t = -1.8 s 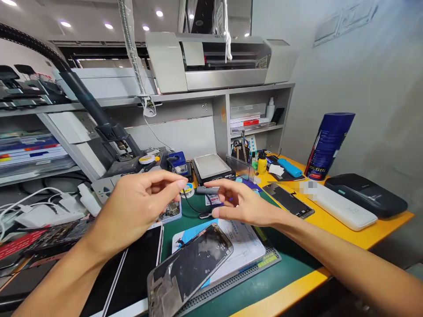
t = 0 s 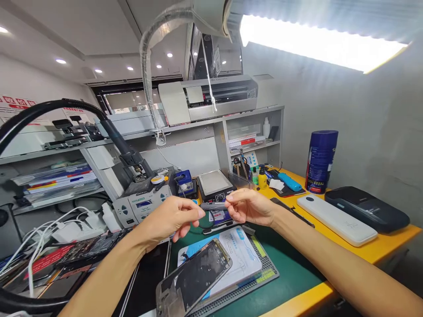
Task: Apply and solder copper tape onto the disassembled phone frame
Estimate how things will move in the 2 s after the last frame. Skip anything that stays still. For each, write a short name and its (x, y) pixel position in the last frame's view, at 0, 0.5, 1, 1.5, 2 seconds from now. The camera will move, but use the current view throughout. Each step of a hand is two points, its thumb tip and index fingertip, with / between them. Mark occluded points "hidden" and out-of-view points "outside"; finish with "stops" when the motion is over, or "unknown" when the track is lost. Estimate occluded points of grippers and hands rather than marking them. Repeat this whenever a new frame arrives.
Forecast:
gray soldering iron: (215, 205) (211, 213) (210, 211) (208, 210) (211, 208)
left hand: (203, 214)/(201, 220) (185, 212)/(187, 214) (161, 200)/(163, 199) (149, 168)/(146, 168) (152, 165)/(149, 165)
right hand: (224, 197)/(220, 203) (228, 198)/(219, 194) unknown

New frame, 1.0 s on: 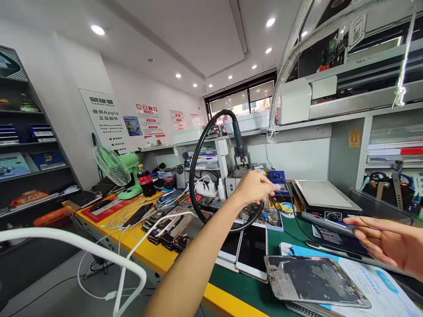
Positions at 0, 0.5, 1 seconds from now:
left hand: (280, 190)/(276, 189) (263, 160)/(258, 160) (261, 158)/(256, 157)

